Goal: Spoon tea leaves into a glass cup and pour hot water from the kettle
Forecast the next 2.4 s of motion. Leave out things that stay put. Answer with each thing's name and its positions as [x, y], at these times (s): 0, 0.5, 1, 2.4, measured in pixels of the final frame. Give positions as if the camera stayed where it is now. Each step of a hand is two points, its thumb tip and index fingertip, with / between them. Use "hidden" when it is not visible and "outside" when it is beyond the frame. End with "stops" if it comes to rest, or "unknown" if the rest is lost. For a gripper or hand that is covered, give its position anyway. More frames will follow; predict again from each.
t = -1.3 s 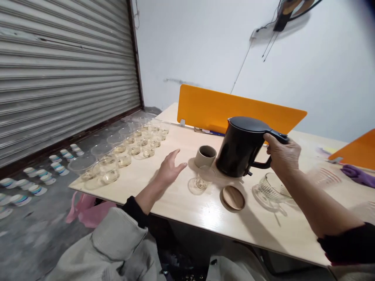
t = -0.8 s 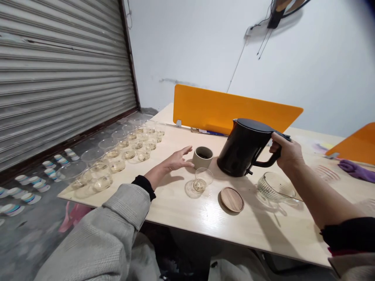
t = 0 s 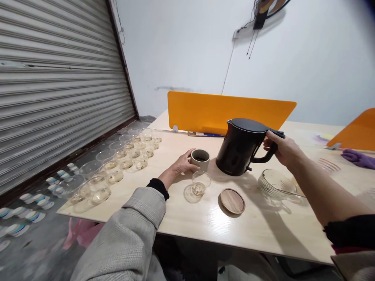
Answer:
round wooden lid: [232, 201] [232, 201] [232, 201] [219, 155]
left hand: [200, 169]/[198, 149] [200, 166]/[199, 149] [200, 166]/[198, 145] [181, 198]/[179, 186]
right hand: [265, 132]/[267, 136] [265, 131]/[268, 135] [270, 138]/[281, 132] [214, 160]/[217, 147]

